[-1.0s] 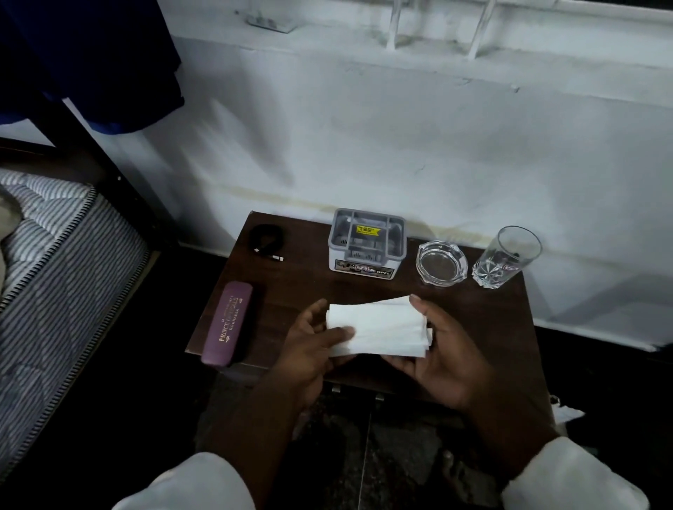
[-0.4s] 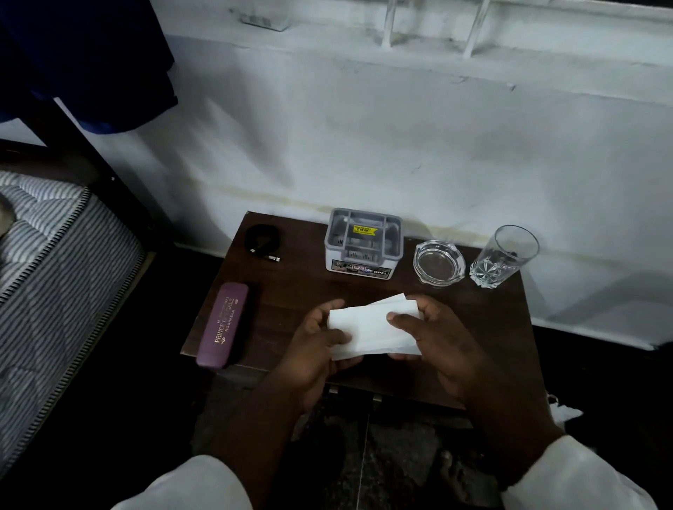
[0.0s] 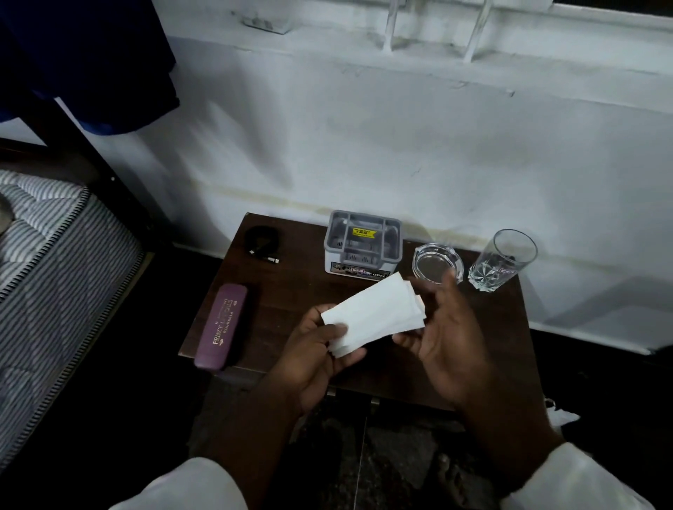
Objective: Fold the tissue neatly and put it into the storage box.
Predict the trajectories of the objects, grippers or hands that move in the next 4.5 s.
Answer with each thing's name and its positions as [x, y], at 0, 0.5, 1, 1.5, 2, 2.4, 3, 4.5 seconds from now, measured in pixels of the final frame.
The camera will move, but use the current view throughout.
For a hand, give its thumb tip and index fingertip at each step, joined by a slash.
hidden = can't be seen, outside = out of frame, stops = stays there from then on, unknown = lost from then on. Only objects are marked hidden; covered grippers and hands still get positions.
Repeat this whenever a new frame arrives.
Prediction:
folded white tissue: [373, 314] [375, 325] [384, 317] [424, 218] [421, 230] [412, 225] [407, 231] [390, 241]
left hand: [347, 329]/[346, 310] [351, 348]/[358, 315] [356, 341]/[355, 302] [389, 283]/[376, 253] [386, 291]/[376, 257] [398, 293]/[384, 256] [406, 286]/[381, 235] [390, 269]/[386, 236]
right hand: [446, 273]/[404, 283] [387, 302]/[405, 286] [407, 310]/[394, 278] [440, 220]/[437, 193] [438, 234]/[434, 209] [434, 217]/[424, 199] [425, 203]/[421, 205] [388, 229]/[388, 211]

